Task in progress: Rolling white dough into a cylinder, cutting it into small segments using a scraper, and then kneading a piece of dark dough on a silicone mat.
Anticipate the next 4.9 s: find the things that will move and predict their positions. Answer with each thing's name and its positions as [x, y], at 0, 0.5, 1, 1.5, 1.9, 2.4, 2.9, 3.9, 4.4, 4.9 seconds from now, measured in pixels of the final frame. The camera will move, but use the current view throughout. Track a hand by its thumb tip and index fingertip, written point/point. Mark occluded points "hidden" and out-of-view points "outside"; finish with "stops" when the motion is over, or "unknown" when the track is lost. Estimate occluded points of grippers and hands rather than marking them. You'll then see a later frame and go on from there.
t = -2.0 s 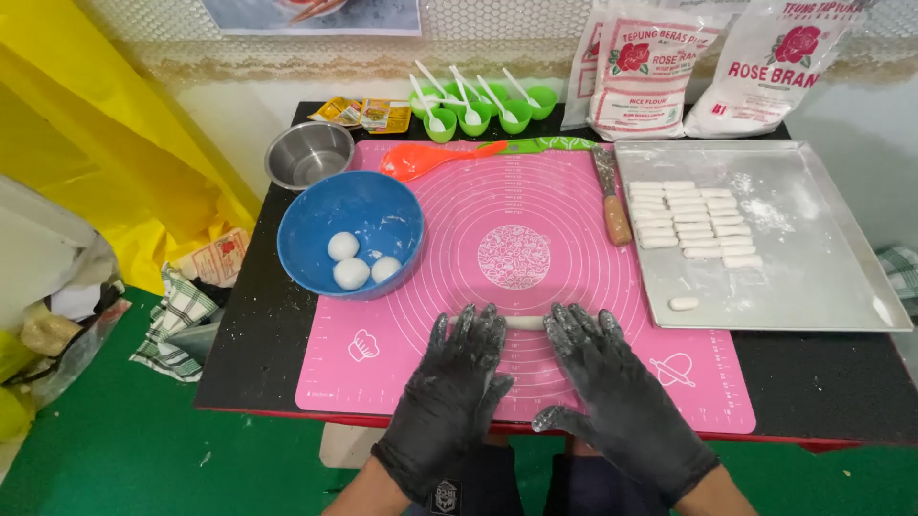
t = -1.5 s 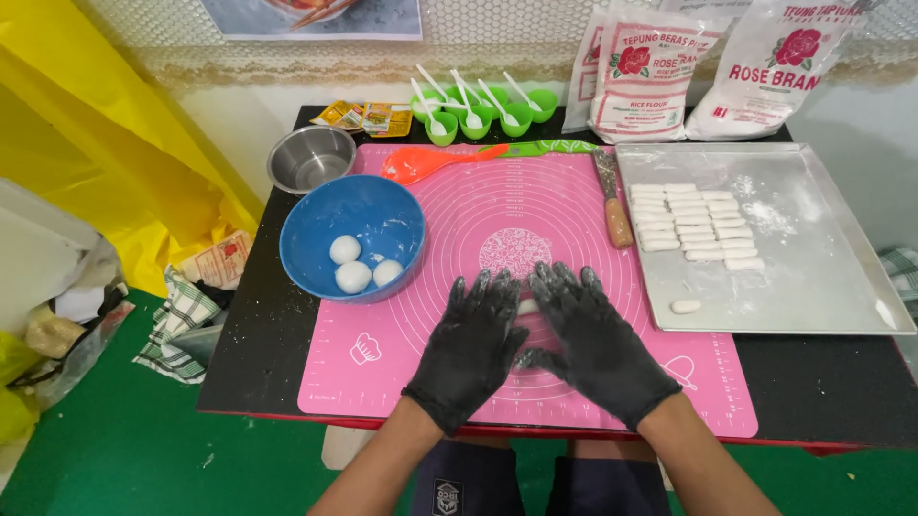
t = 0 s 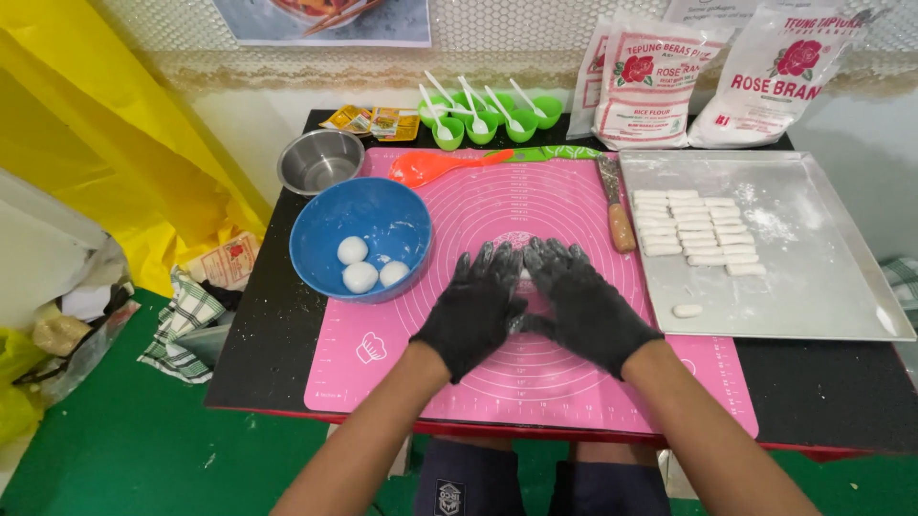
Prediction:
white dough roll: [526, 274] [533, 313] [536, 326] [533, 335] [539, 344] [542, 354] [540, 355] [539, 322] [533, 303] [530, 289]
left hand: [534, 308]/[521, 264] [528, 394]/[525, 333] [528, 374]/[520, 323] [529, 371]/[520, 319] [530, 383]/[521, 328] [532, 401]/[524, 346] [529, 406]/[522, 353] [533, 352]/[527, 303] [538, 329]/[529, 284] [536, 319]/[526, 277]
right hand: [508, 325]/[526, 264] [532, 427]/[546, 325] [534, 410]/[553, 322] [531, 409]/[543, 327] [539, 405]/[556, 324] [548, 434]/[566, 346] [539, 441]/[557, 349] [548, 381]/[556, 295] [513, 359]/[533, 289] [510, 348]/[530, 278]

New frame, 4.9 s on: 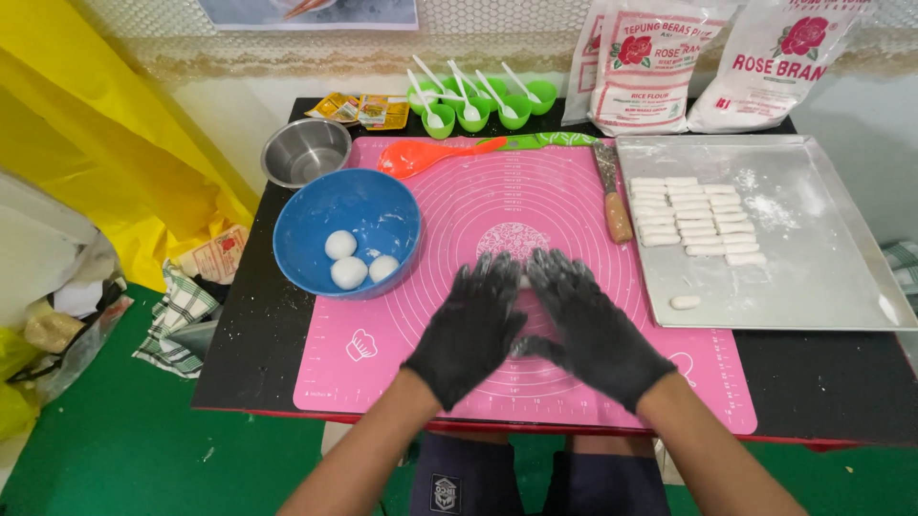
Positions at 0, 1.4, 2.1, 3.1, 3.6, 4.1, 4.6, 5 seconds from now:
white dough roll: [525, 282] [526, 225] [524, 200] [525, 209] [523, 223] [527, 238] [523, 256] [523, 286]
left hand: [532, 314]/[521, 271] [521, 253]/[521, 208] [529, 250]/[518, 206] [532, 274]/[523, 232] [523, 254]/[515, 212] [525, 265]/[524, 223] [516, 286]/[510, 250] [520, 310]/[509, 259]
right hand: [505, 344]/[526, 271] [516, 285]/[535, 212] [520, 275]/[540, 210] [528, 298]/[536, 234] [519, 279]/[533, 220] [515, 287]/[536, 230] [504, 309]/[526, 251] [517, 342]/[540, 266]

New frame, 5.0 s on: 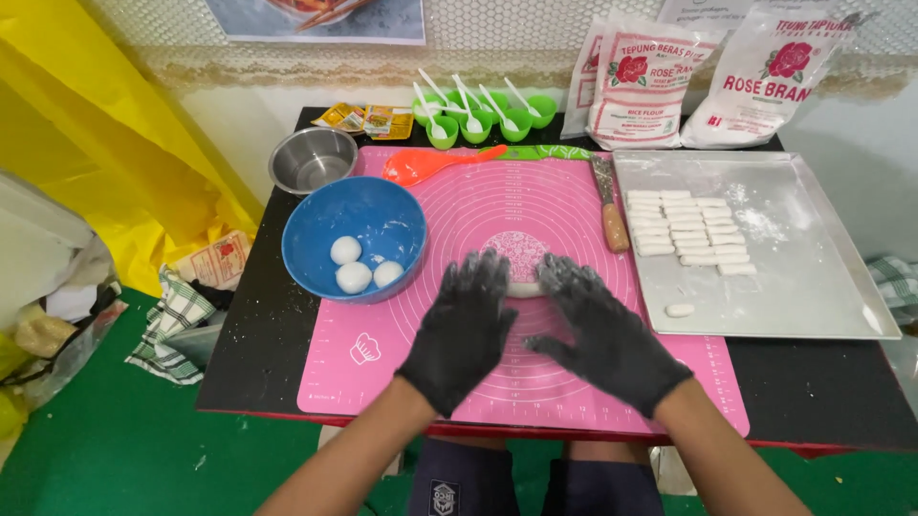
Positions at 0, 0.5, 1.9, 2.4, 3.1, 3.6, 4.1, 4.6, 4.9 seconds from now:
white dough roll: [524, 290] [526, 322] [528, 349] [530, 316] [526, 331] [523, 344] stops
left hand: [520, 313]/[510, 263] [519, 370]/[511, 313] [538, 423]/[532, 360] [537, 349]/[528, 296] [551, 394]/[534, 333] [548, 422]/[538, 357] [554, 357]/[537, 298] [537, 428]/[524, 364] [534, 358]/[527, 308]
right hand: [518, 344]/[540, 271] [530, 402]/[535, 318] [525, 465]/[534, 362] [524, 367]/[527, 294] [533, 412]/[534, 333] [533, 449]/[536, 353] [533, 371]/[535, 305] [531, 471]/[542, 363] [516, 387]/[524, 306]

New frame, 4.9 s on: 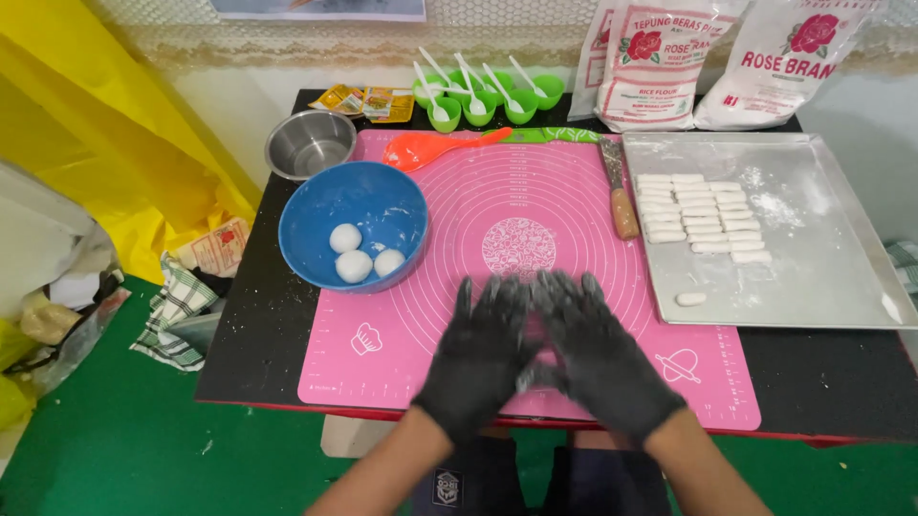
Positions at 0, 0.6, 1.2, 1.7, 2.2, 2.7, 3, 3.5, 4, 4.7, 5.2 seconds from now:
white dough roll: [528, 331] [528, 326] [524, 332] [531, 307] [526, 330] [527, 317] [524, 329] [521, 324] [526, 305] [527, 307] [520, 329]
left hand: [540, 347]/[533, 295] [553, 405]/[537, 345] [551, 428]/[539, 364] [545, 338]/[537, 286] [548, 410]/[531, 347] [539, 367]/[527, 312] [543, 403]/[527, 346] [538, 394]/[523, 336] [540, 344]/[526, 293] [540, 343]/[528, 293] [538, 412]/[531, 354]
right hand: [521, 376]/[530, 293] [535, 448]/[546, 350] [541, 459]/[550, 361] [535, 361]/[539, 288] [538, 451]/[550, 348] [514, 413]/[530, 315] [521, 447]/[534, 347] [518, 442]/[526, 336] [520, 365]/[521, 291] [523, 375]/[531, 292] [547, 450]/[562, 354]

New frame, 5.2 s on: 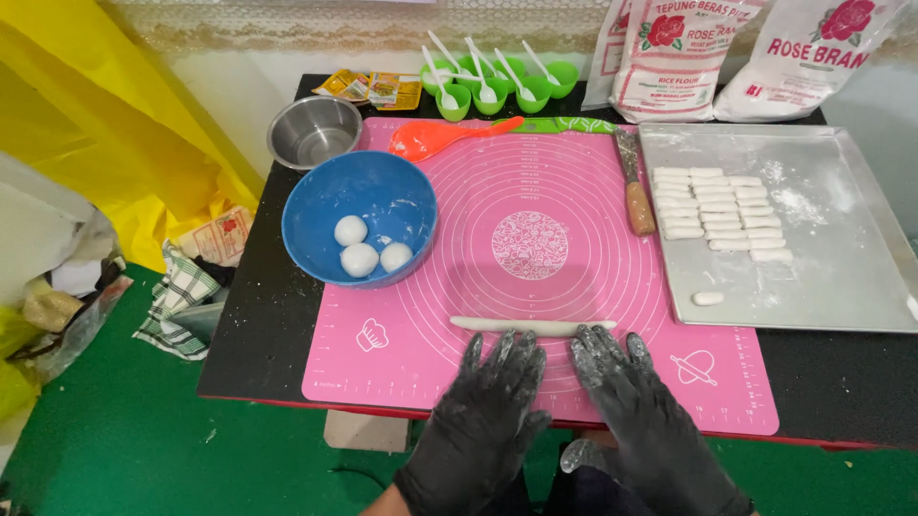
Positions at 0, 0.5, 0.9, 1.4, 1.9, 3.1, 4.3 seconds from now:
white dough roll: [532, 327] [539, 307] [541, 322] [546, 322] [533, 322] [523, 327] [521, 313]
left hand: [550, 412]/[544, 353] [567, 339]/[558, 284] [564, 396]/[557, 338] [549, 371]/[541, 308] [512, 361]/[498, 305] [512, 372]/[491, 316] [515, 332]/[506, 284]
right hand: [558, 450]/[576, 352] [546, 363]/[560, 287] [588, 404]/[610, 326] [575, 397]/[601, 312] [540, 426]/[562, 327] [527, 432]/[548, 334] [515, 390]/[535, 295]

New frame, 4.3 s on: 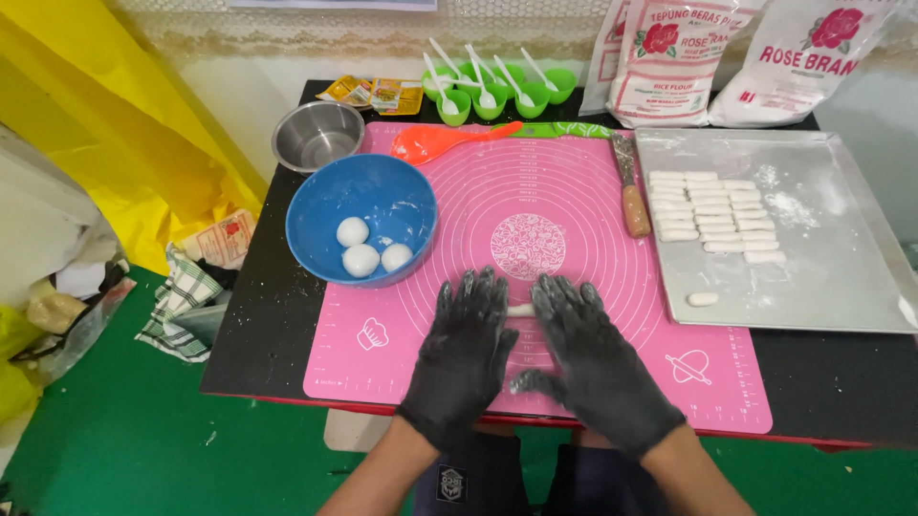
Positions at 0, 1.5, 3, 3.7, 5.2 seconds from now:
left hand: [514, 329]/[504, 283] [510, 358]/[499, 308] [525, 342]/[515, 292] [518, 344]/[510, 297] [540, 377]/[537, 323]
right hand: [513, 386]/[533, 293] [511, 412]/[531, 314] [505, 382]/[516, 298] [505, 382]/[519, 293] [527, 411]/[541, 323]

